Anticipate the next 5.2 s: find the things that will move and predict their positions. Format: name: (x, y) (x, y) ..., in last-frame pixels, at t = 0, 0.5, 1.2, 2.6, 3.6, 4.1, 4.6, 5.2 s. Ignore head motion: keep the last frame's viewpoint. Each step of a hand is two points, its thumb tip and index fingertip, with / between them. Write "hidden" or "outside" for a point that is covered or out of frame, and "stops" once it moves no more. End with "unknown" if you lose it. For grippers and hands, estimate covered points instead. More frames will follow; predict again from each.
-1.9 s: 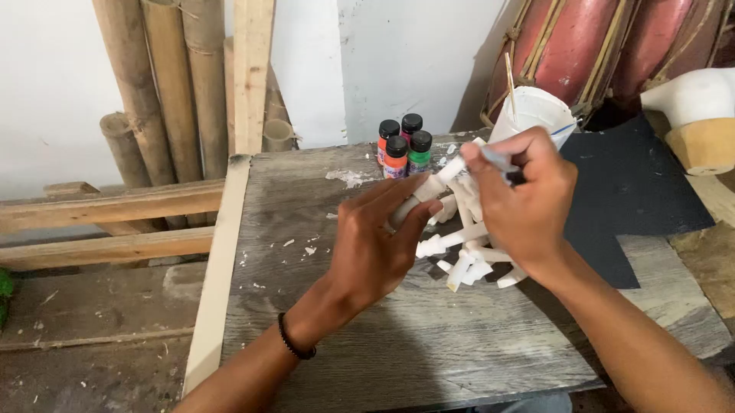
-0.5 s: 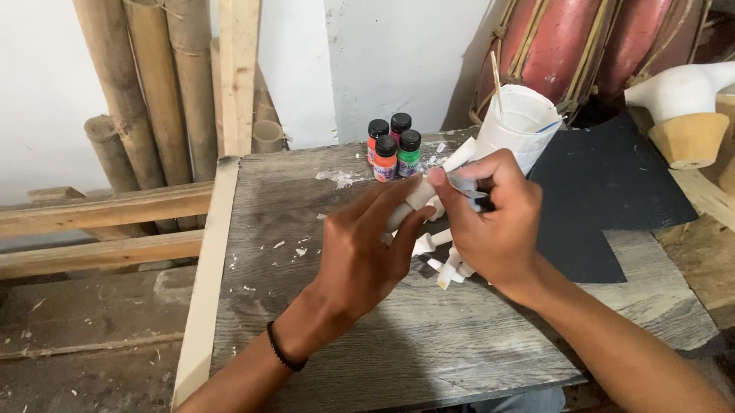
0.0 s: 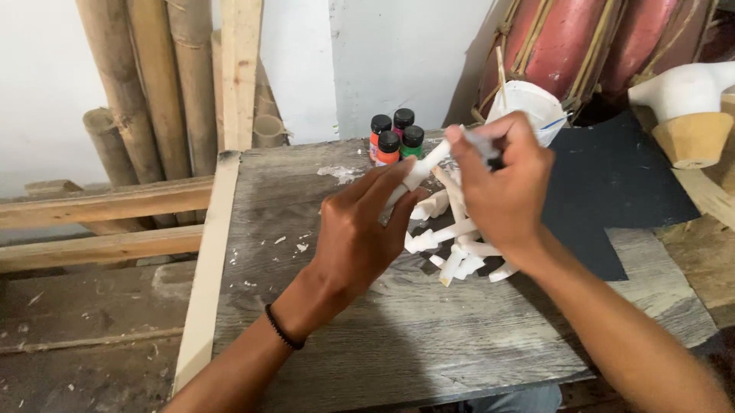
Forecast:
white carved wooden puppet arm piece: (418, 173) (413, 172) (425, 163) (429, 184) (425, 170) (416, 178) (401, 182) (402, 197)
small folded gray sandpaper: (482, 146) (479, 145) (470, 153) (485, 155) (481, 165) (507, 145) (478, 160) (481, 172)
left hand: (421, 190)/(415, 167) (418, 188)/(414, 163) (410, 186)/(422, 169) (425, 193)/(427, 205) (415, 183)/(418, 179) (410, 187)/(414, 186) (411, 189)/(408, 165) (414, 198)/(407, 182)
right hand: (453, 130)/(476, 141) (446, 129)/(466, 138) (438, 140)/(457, 150) (455, 141)/(463, 115) (451, 151)/(474, 162) (480, 134)/(492, 146) (443, 157)/(445, 157) (444, 159)/(446, 161)

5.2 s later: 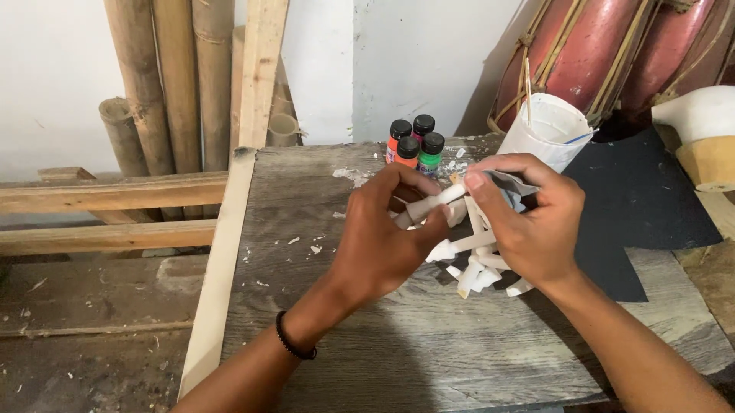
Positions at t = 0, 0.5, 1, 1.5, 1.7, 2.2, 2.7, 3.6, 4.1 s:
white carved wooden puppet arm piece: (427, 206) (415, 170) (457, 199) (461, 196) (460, 200) (462, 202) (463, 214) (455, 188) (453, 192)
small folded gray sandpaper: (510, 186) (482, 184) (511, 186) (503, 191) (506, 185) (506, 190) (514, 185) (515, 187) (500, 196)
left hand: (440, 209)/(434, 192) (429, 173)/(413, 153) (467, 215)/(464, 173) (459, 207)/(446, 243) (462, 210)/(436, 243) (464, 215)/(453, 240) (457, 212)/(476, 230) (460, 208)/(453, 185) (460, 216)/(461, 184)
right hand: (472, 171)/(474, 173) (449, 183)/(442, 197) (470, 176)/(471, 169) (464, 195)/(473, 170) (492, 177)/(479, 171) (480, 187)/(472, 177) (486, 183)/(473, 169) (537, 160)/(490, 148) (465, 199)/(471, 146)

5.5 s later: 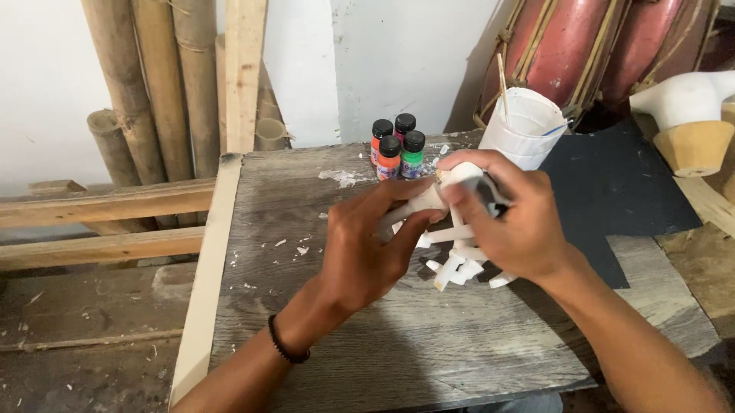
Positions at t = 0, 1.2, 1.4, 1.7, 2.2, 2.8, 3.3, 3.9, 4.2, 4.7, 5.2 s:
white carved wooden puppet arm piece: (430, 197) (426, 190) (431, 188) (440, 186) (432, 189) (436, 193) (434, 192) (430, 189) (428, 187) (426, 181) (425, 178)
small folded gray sandpaper: (487, 193) (467, 182) (477, 174) (487, 172) (484, 176) (509, 169) (488, 183) (500, 177) (489, 185) (489, 177) (535, 148)
left hand: (438, 217)/(428, 184) (417, 196)/(422, 197) (420, 193)/(427, 197) (419, 194)/(432, 203) (428, 194)/(426, 196) (440, 201)/(431, 194) (438, 202)/(422, 184) (439, 204)/(420, 186) (441, 201)/(426, 188) (429, 194)/(421, 183) (419, 187)/(420, 183)
right hand: (447, 190)/(443, 170) (435, 170)/(429, 173) (457, 152)/(436, 173) (464, 150)/(443, 182) (447, 162)/(439, 163) (489, 145)/(451, 169) (487, 144)/(448, 173) (481, 164)/(458, 192) (460, 168)/(443, 178) (458, 173)/(438, 177) (543, 120)/(490, 139)

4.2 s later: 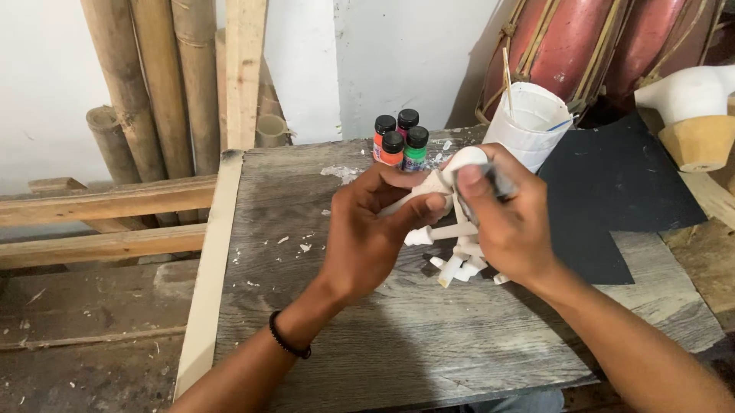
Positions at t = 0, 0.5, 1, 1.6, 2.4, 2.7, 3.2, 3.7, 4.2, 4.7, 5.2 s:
white carved wooden puppet arm piece: (434, 184) (432, 177) (431, 174) (426, 193) (433, 190) (438, 180) (436, 188) (440, 200) (426, 177) (428, 175) (437, 192)
small folded gray sandpaper: (496, 181) (496, 174) (543, 144) (477, 177) (474, 181) (506, 156) (488, 172) (490, 178) (471, 183) stops
left hand: (447, 198)/(431, 185) (435, 190)/(427, 179) (425, 183)/(425, 180) (441, 199)/(433, 173) (436, 190)/(435, 191) (432, 194)/(427, 174) (436, 195)/(426, 187) (442, 203)/(444, 178) (421, 186)/(414, 172) (426, 190)/(417, 163) (433, 193)/(429, 172)
right hand: (467, 164)/(449, 174) (465, 169)/(444, 174) (552, 116)/(497, 135) (446, 166)/(439, 168) (439, 166)/(436, 173) (473, 142)/(468, 165) (452, 157)/(452, 169) (456, 160)/(451, 154) (441, 178)/(439, 167) (450, 176)/(450, 174) (450, 179)/(442, 186)

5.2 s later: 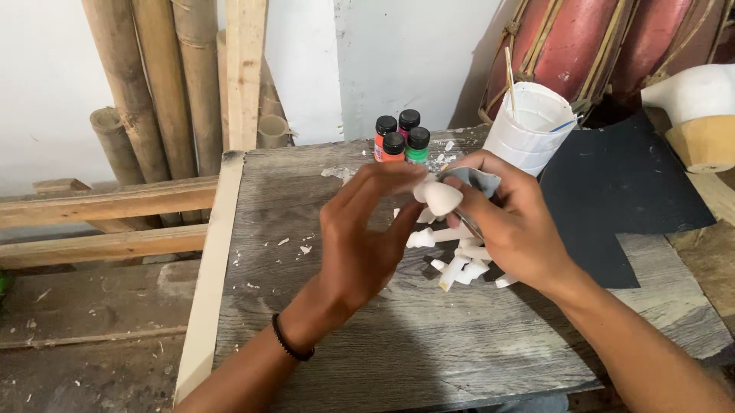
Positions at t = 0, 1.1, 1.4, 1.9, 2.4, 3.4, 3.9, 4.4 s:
white carved wooden puppet arm piece: (436, 196) (452, 208) (485, 239) (468, 224) (459, 211) (438, 190) (432, 185) (436, 191)
small folded gray sandpaper: (475, 184) (492, 187) (500, 186) (490, 189) (489, 185) (486, 185) (478, 179) (474, 182)
left hand: (432, 197)/(428, 175) (435, 211)/(448, 191) (431, 237)/(467, 223) (440, 222)/(447, 216) (439, 220)/(440, 208) (433, 205)/(433, 187) (440, 212)/(417, 187) (440, 209)/(432, 173)
right hand: (450, 182)/(442, 189) (457, 192)/(464, 207) (463, 187)/(485, 206) (468, 192)/(485, 200) (463, 194)/(477, 193) (459, 189)/(474, 197) (453, 185)/(470, 197) (445, 186)/(469, 202)

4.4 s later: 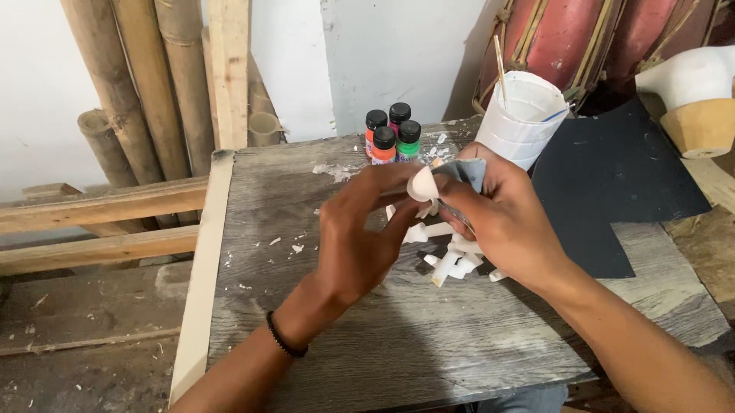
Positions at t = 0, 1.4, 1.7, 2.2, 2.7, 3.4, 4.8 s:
white carved wooden puppet arm piece: (423, 186) (414, 172) (408, 170) (415, 175) (431, 185) (432, 184) (446, 201)
small folded gray sandpaper: (463, 176) (461, 175) (473, 168) (483, 165) (475, 173) stops
left hand: (428, 204)/(418, 168) (421, 194)/(404, 177) (419, 193)/(399, 175) (413, 195)/(412, 166) (427, 202)/(428, 168) (424, 201)/(418, 178) (440, 220)/(436, 194)
right hand: (433, 180)/(458, 196) (435, 184)/(447, 187) (447, 175)/(478, 188) (459, 166)/(480, 180) (447, 172)/(464, 189) (440, 174)/(469, 186) (447, 181)/(459, 189)

